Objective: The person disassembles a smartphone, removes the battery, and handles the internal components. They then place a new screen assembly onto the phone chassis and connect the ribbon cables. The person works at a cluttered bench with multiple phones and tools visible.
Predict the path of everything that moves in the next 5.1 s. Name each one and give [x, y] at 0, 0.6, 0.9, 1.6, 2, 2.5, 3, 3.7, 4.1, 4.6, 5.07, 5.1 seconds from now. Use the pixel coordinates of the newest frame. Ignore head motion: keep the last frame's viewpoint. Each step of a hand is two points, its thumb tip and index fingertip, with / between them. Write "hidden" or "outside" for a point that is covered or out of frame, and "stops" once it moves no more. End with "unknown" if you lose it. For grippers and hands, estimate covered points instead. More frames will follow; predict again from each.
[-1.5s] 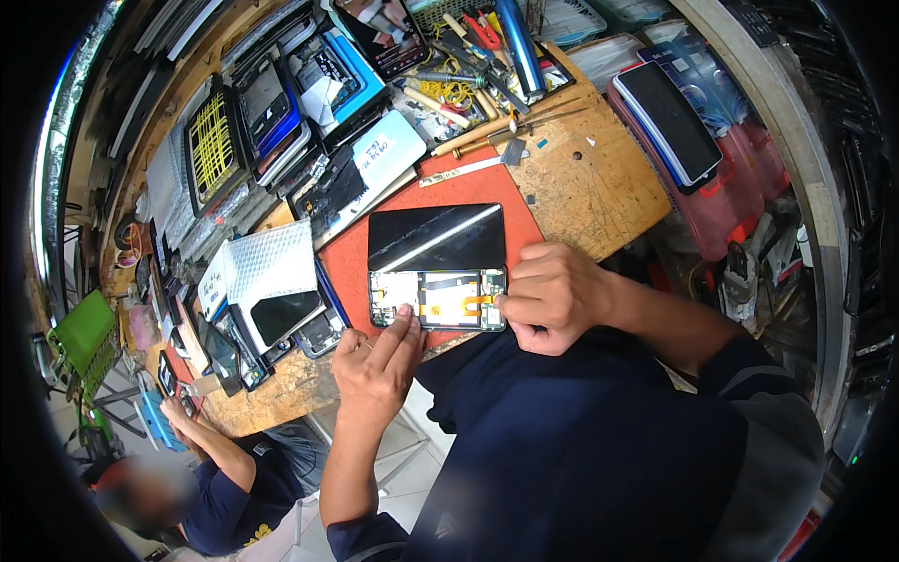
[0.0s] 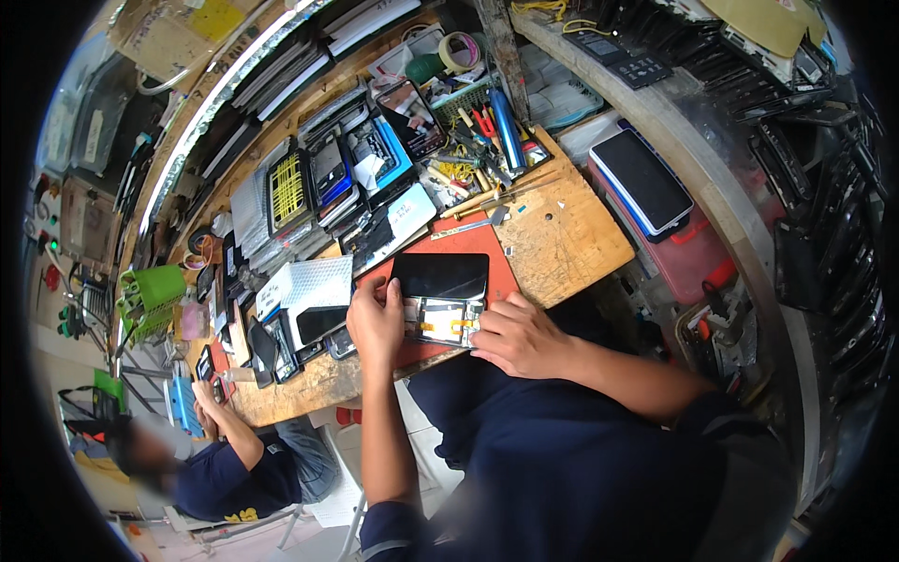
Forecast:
opened smartphone with attached black screen: [440, 298] [430, 294] [346, 317] [252, 502] outside outside outside hidden hidden hidden hidden hidden
left hand: [394, 283]/[385, 285] [378, 287]/[382, 284] [298, 309]/[308, 304] [242, 527]/[250, 524] outside unknown
right hand: [479, 354]/[487, 347] [503, 322]/[497, 293] [533, 274]/[526, 267] [531, 223]/[528, 219] [297, 471]/[300, 472] outside outside unknown

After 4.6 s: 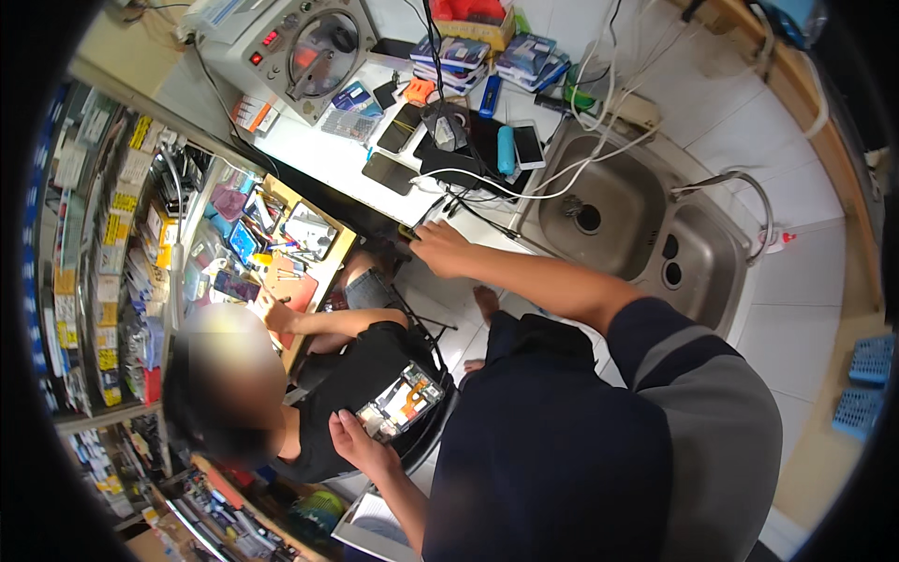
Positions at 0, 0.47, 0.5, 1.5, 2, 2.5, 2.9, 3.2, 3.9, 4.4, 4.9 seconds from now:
opened smartphone with attached black screen: [382, 389] [360, 311] [356, 297] [371, 198] [370, 204] [373, 198] [374, 199] [375, 199] [375, 200] [382, 203] [374, 224]
black multi-head charging cable: [428, 215] [423, 211] [425, 205] [434, 161] [431, 176] [434, 172] [436, 176] [438, 171] [442, 167] [445, 172] [441, 165]
left hand: [339, 412]/[349, 414] [316, 340]/[329, 343] [314, 328]/[326, 332] [327, 211]/[335, 217] [325, 214]/[334, 218] [325, 209]/[333, 211] [328, 209]/[335, 211] [328, 209]/[336, 212] [328, 212]/[336, 212] [339, 211]/[344, 212] [334, 230]/[338, 235]
right hand: [430, 262]/[423, 250] [427, 220]/[423, 218] [430, 213]/[425, 212] [427, 193]/[434, 204] [424, 205]/[440, 222] [428, 206]/[435, 220] [430, 211]/[442, 224] [430, 211]/[436, 225] [429, 209]/[436, 223] [432, 215]/[437, 231] [451, 193]/[456, 177]

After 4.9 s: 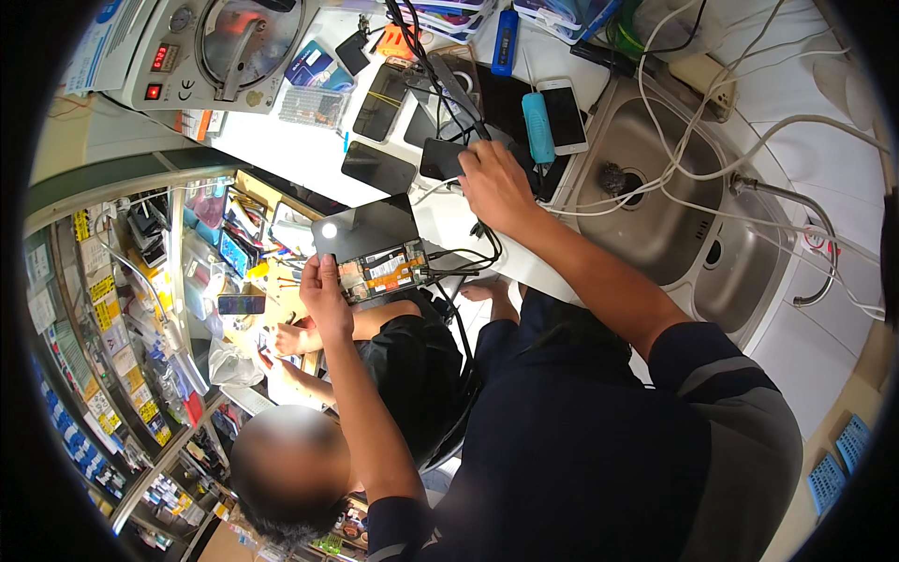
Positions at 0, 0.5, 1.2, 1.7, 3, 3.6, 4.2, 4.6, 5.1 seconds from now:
opened smartphone with attached black screen: [369, 249] [389, 220] [407, 147] [400, 145] [384, 144] stops
black smartphone with exposed back: [459, 163] [488, 159] [546, 127] [559, 104] [325, 225] [440, 424] [477, 501] [460, 500] [452, 475]
charging cable with black plug: hidden hidden hidden [543, 224] [434, 201] [527, 195] [554, 242] stops
left hand: [324, 255]/[331, 256] [349, 217]/[351, 217] [375, 127]/[370, 131] [349, 135]/[342, 130] [390, 219]/[364, 211] [486, 418]/[452, 398] [495, 493]/[461, 469] [470, 482]/[445, 466] [471, 445]/[448, 442]
right hand: [461, 182]/[466, 160] [500, 165]/[504, 155] [552, 132]/[549, 127] [567, 120]/[557, 101] [441, 211]/[447, 208] [520, 203]/[515, 180] [519, 482]/[507, 483] [494, 445]/[487, 437] [518, 178]/[514, 174]

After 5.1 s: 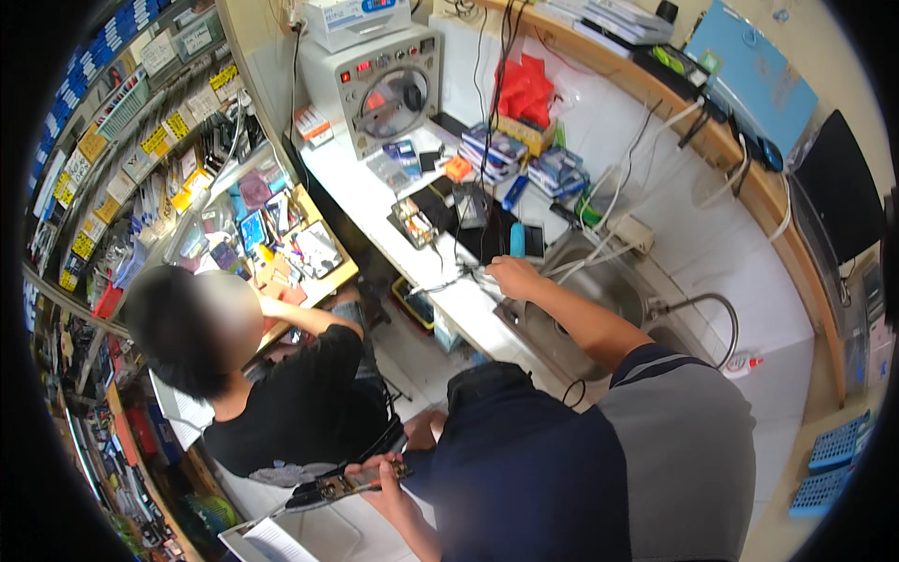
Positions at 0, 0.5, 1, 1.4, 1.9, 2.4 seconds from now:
black smartphone with exposed back: [351, 482] [390, 477] [387, 461] [390, 469] [400, 458] [417, 454]
black multi-head charging cable: hidden hidden [475, 264] [469, 240] [443, 349] [438, 371]
left hand: [383, 464]/[356, 460] [417, 449]/[406, 450] [406, 440]/[375, 443] [405, 447]/[380, 454] [416, 447]/[392, 445] [434, 456]/[419, 444]
right hand: [492, 277]/[490, 276] [494, 260]/[486, 256] [490, 248]/[485, 246] [475, 241]/[482, 242] [471, 353]/[474, 352] [452, 371]/[436, 372]

